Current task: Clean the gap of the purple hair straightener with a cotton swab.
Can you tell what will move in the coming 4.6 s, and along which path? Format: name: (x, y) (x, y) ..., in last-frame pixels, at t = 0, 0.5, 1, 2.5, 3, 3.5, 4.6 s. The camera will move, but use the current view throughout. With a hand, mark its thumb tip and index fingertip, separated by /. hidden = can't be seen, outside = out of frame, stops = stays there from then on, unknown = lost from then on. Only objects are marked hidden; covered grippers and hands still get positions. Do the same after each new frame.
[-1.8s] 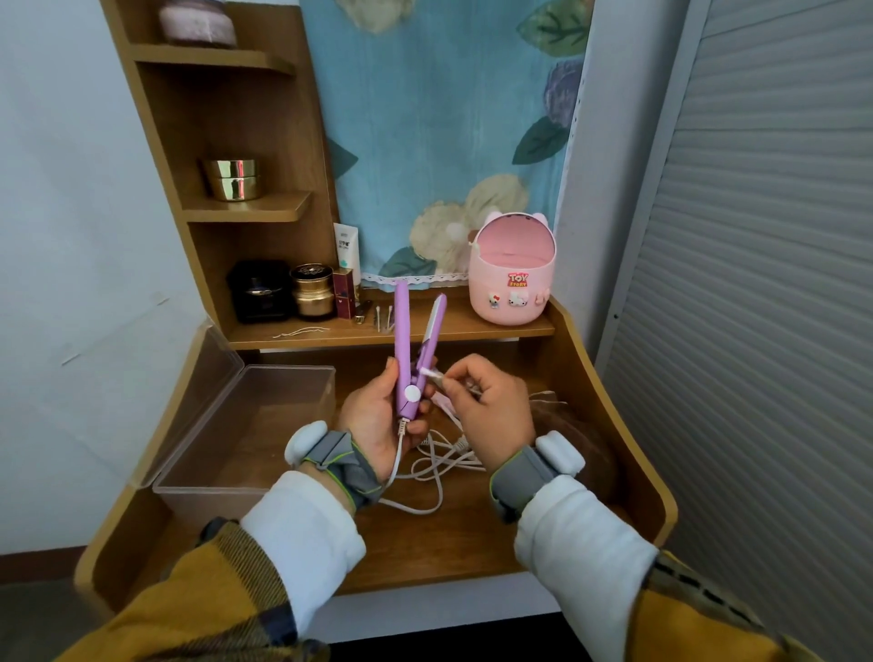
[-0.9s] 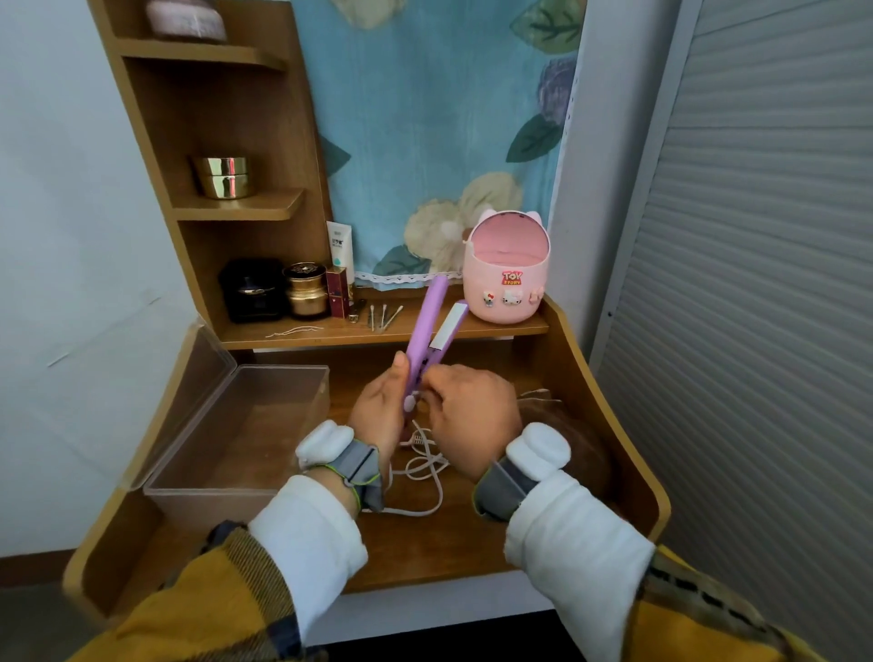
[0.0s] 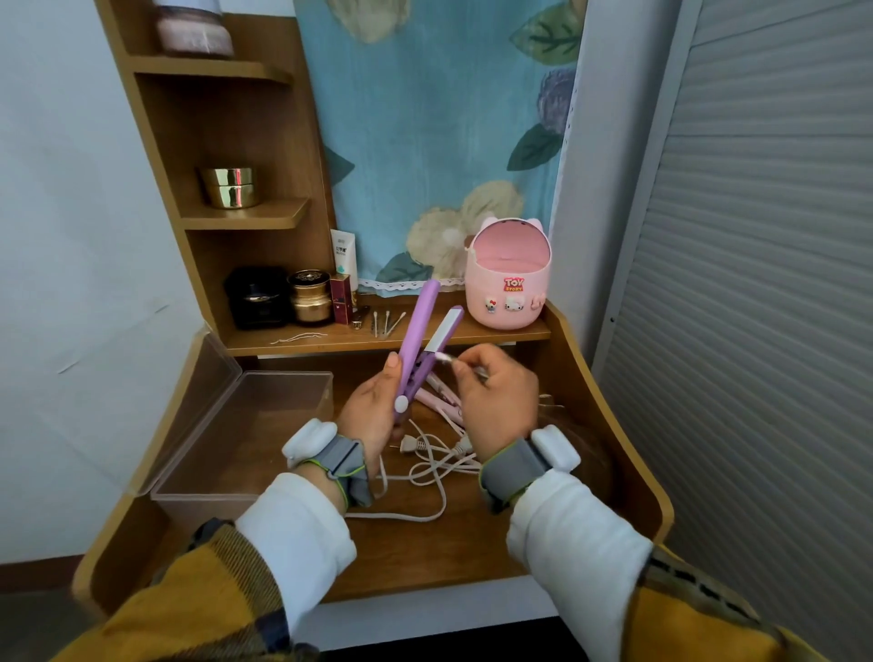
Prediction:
purple hair straightener with white cord: (416, 351) (436, 361) (398, 352) (437, 401) (439, 410) (438, 421) (438, 421)
white cotton swab: (447, 359) (466, 352) (475, 342) (505, 355) (473, 378) (474, 350) hidden
left hand: (394, 346)/(417, 379) (411, 365)/(419, 376) (390, 338)/(427, 354) (441, 387)/(442, 382) (462, 410)/(423, 387) (468, 332)/(470, 337) (504, 246)/(495, 227)
right hand: (455, 358)/(450, 362) (478, 347)/(475, 352) (479, 348)/(467, 362) (517, 352)/(511, 358) (480, 380)/(477, 387) (482, 362)/(475, 367) (504, 349)/(501, 341)

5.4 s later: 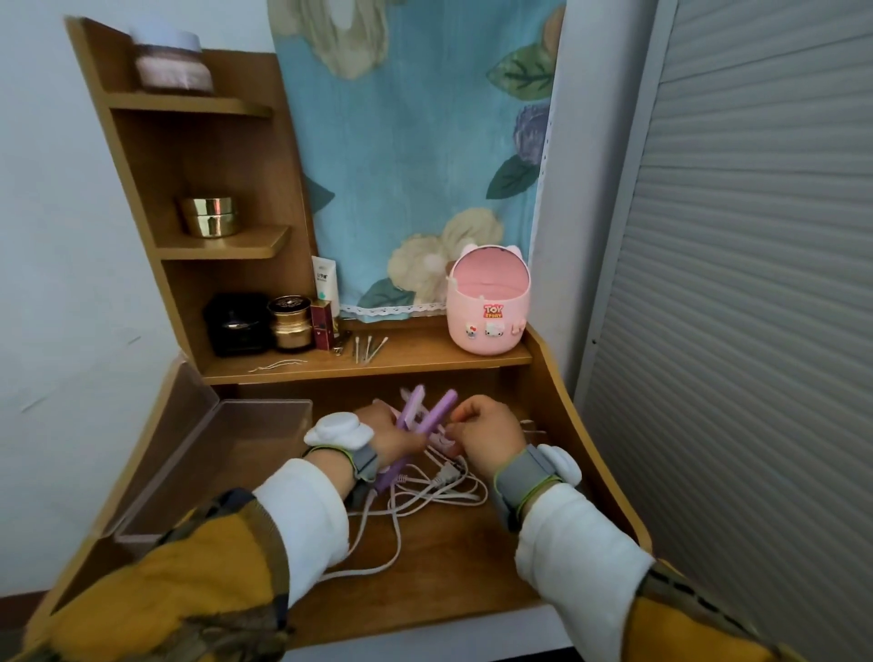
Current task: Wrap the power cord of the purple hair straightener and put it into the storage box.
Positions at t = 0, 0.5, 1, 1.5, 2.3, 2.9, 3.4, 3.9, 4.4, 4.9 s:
purple hair straightener with white cord: (413, 431) (361, 278) (354, 346) (361, 419) (347, 423) (352, 414) (356, 427) (357, 434) (356, 440) (359, 424)
left hand: (430, 439)/(402, 433) (376, 273)/(381, 285) (387, 363)/(380, 364) (372, 435)/(379, 414) (345, 319)/(369, 339) (403, 326)/(378, 324) (379, 332)/(353, 345) (409, 360)/(406, 362) (402, 366)/(414, 370) (333, 312)/(355, 328)
right hand: (449, 427)/(448, 422) (348, 408)/(348, 403) (410, 390)/(419, 402) (403, 368)/(401, 369) (391, 356)/(396, 332) (374, 394)/(362, 384) (435, 434)/(418, 434) (383, 345)/(377, 324) (371, 336)/(373, 316) (387, 465)/(387, 461)

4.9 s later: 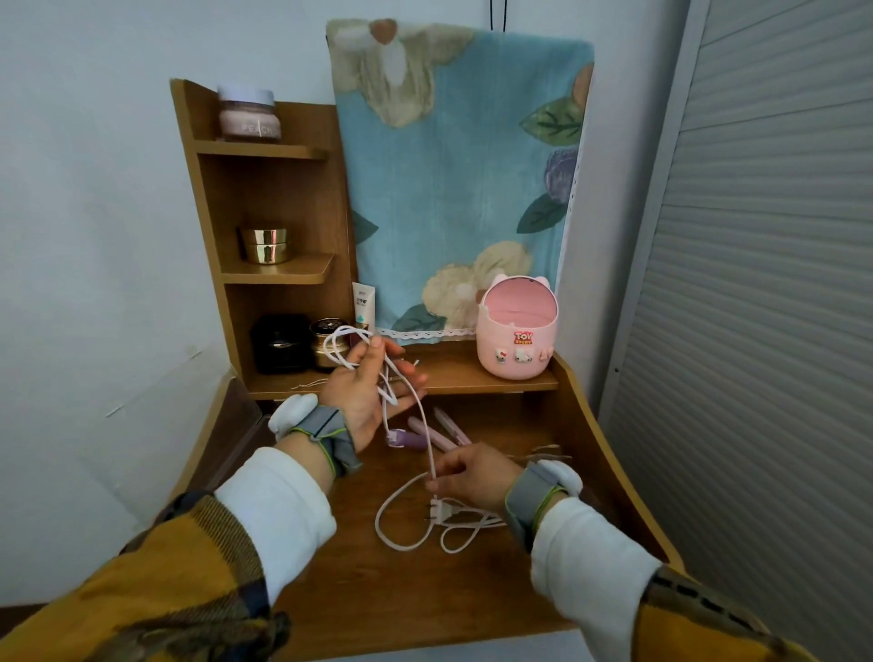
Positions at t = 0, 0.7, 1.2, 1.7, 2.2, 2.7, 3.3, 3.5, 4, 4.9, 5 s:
purple hair straightener with white cord: (406, 440) (405, 453) (404, 463) (406, 452) (406, 446) (406, 451) (404, 473) (401, 469) (395, 459) (386, 445) (384, 443)
left hand: (381, 335)/(401, 350) (441, 378)/(434, 399) (424, 383)/(430, 410) (406, 357)/(399, 378) (398, 353)/(407, 365) (413, 367)/(414, 383) (435, 417)/(439, 427) (426, 399)/(430, 426) (445, 415)/(441, 421) (305, 377)/(306, 366) (308, 375)/(305, 366)
right hand: (424, 482)/(423, 478) (430, 380)/(431, 357) (422, 361)/(430, 348) (449, 422)/(436, 425) (431, 436)/(408, 422) (469, 398)/(467, 396) (453, 399)/(411, 355) (429, 379)/(441, 369) (426, 368)/(421, 379) (386, 394)/(387, 391) (381, 394)/(382, 391)

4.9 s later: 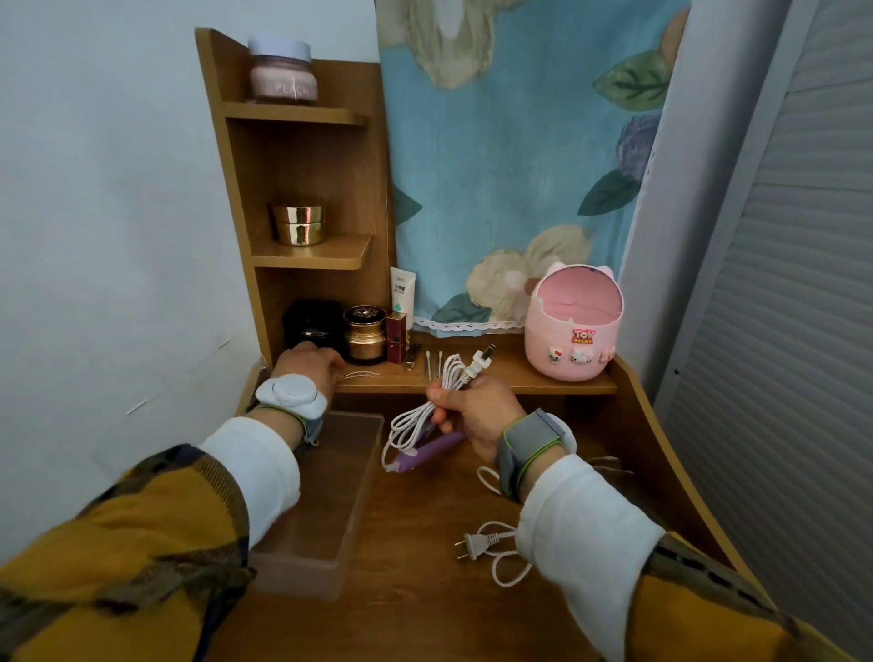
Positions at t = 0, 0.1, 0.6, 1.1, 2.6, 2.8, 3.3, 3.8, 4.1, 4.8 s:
purple hair straightener with white cord: (427, 452) (425, 451) (422, 450) (427, 450) (462, 463) (462, 462) (467, 455) (462, 460) (459, 462) (473, 454)
thin white twist tie: (353, 375) (353, 375) (359, 369) (375, 358) (519, 434) (520, 437) (510, 426) (486, 419) (492, 425) (490, 429)
left hand: (338, 370)/(339, 357) (342, 367)/(338, 356) (341, 365)/(337, 355) (355, 353)/(354, 353) (493, 421)/(501, 406) (493, 425)/(498, 414) (484, 408)/(492, 405) (466, 402)/(471, 402) (473, 411)/(479, 413) (475, 422)/(467, 414)
right hand: (428, 395)/(430, 392) (423, 394)/(424, 392) (426, 397)/(426, 393) (431, 397)/(431, 395) (495, 400)/(512, 410) (495, 403)/(501, 415) (490, 392)/(496, 408) (475, 409)/(469, 395) (480, 403)/(477, 402) (473, 405)/(482, 433)

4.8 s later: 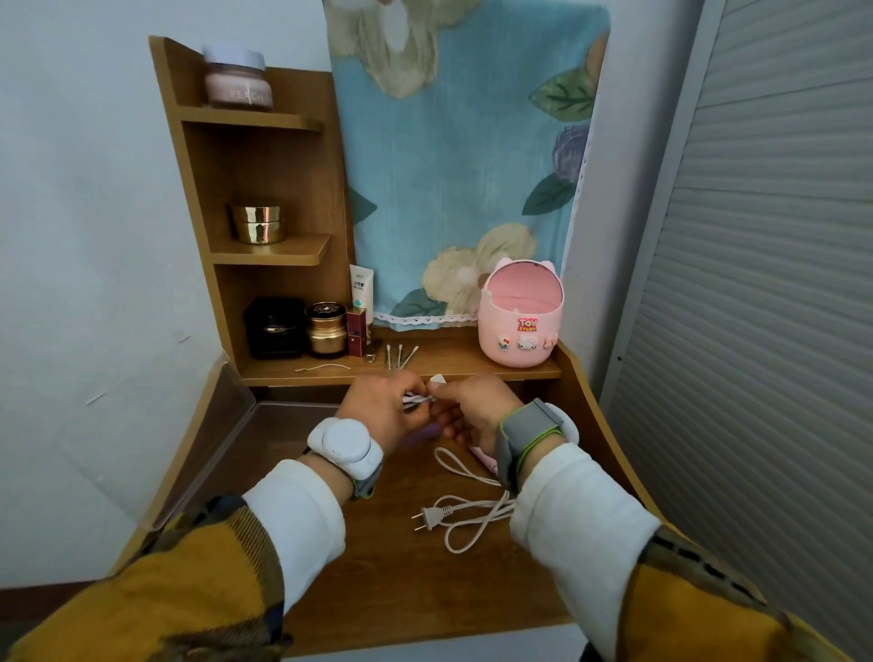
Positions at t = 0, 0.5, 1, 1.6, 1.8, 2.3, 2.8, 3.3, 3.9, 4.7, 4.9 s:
purple hair straightener with white cord: (426, 433) (428, 431) (420, 434) (422, 434) (422, 433) (433, 430) (417, 426) (424, 403) (271, 423) (320, 462) (315, 468)
thin white twist tie: (430, 399) (432, 401) (430, 397) (430, 394) (429, 395) (426, 406) (402, 343) (365, 298) hidden hidden hidden
left hand: (428, 404)/(420, 397) (431, 405)/(430, 393) (427, 400)/(424, 392) (426, 398)/(423, 388) (424, 398)/(423, 388) (430, 413)/(427, 394) (398, 348)/(400, 342) (362, 291)/(367, 280) (245, 401)/(260, 388) (308, 485)/(303, 486) (295, 478)/(295, 479)
right hand: (426, 388)/(433, 412) (436, 394)/(435, 404) (457, 358)/(451, 397) (430, 399)/(428, 405) (427, 401)/(430, 403) (432, 399)/(423, 391) (470, 398)/(471, 399) (401, 413)/(412, 402) (251, 441)/(244, 412) (322, 455)/(333, 403) (311, 453)/(326, 415)

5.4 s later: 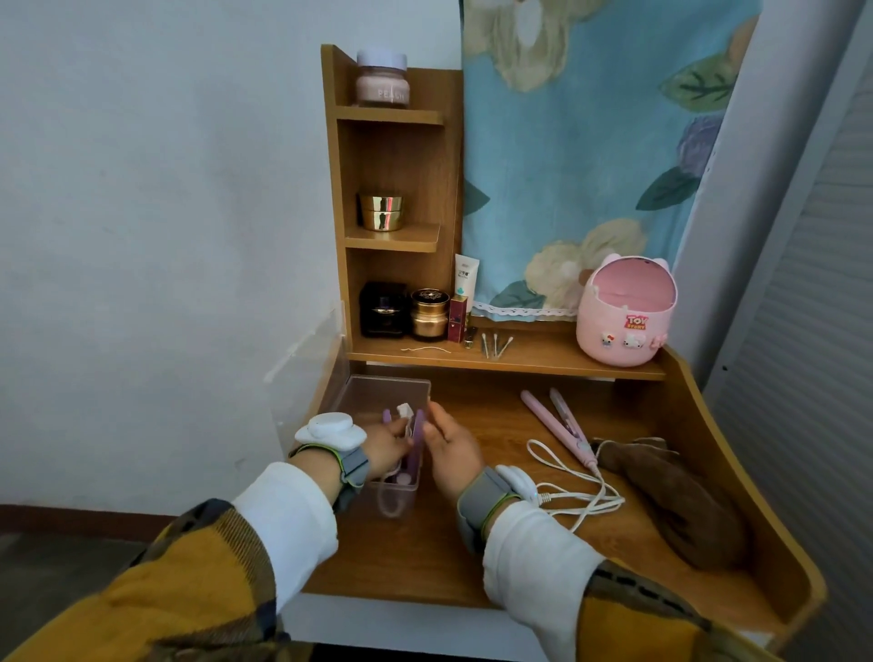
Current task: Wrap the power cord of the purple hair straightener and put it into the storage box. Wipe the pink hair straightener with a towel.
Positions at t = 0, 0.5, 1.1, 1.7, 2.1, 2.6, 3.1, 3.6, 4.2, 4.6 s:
purple hair straightener with white cord: (413, 448) (404, 445) (393, 442) stops
pink hair straightener with white cord: (563, 427) (563, 427) (563, 427) (556, 421) (558, 412) (560, 399) (569, 400) (561, 395) (570, 400) (571, 408)
brown towel: (681, 501) (681, 501) (681, 501) (637, 450) (619, 457) (615, 459) (583, 442) (578, 444) (588, 432) (610, 414)
left hand: (411, 429)/(410, 412) (499, 377)/(485, 348) (563, 435)/(536, 409) (574, 437)/(557, 383) unknown
right hand: (428, 421)/(430, 398) (511, 397)/(507, 375) (619, 448)/(625, 436) (668, 438)/(656, 445) (622, 447)/(656, 441) (630, 410)/(632, 419) (579, 428)/(585, 408) (585, 425)/(567, 409) (600, 409)/(588, 402) (628, 386)/(623, 388)

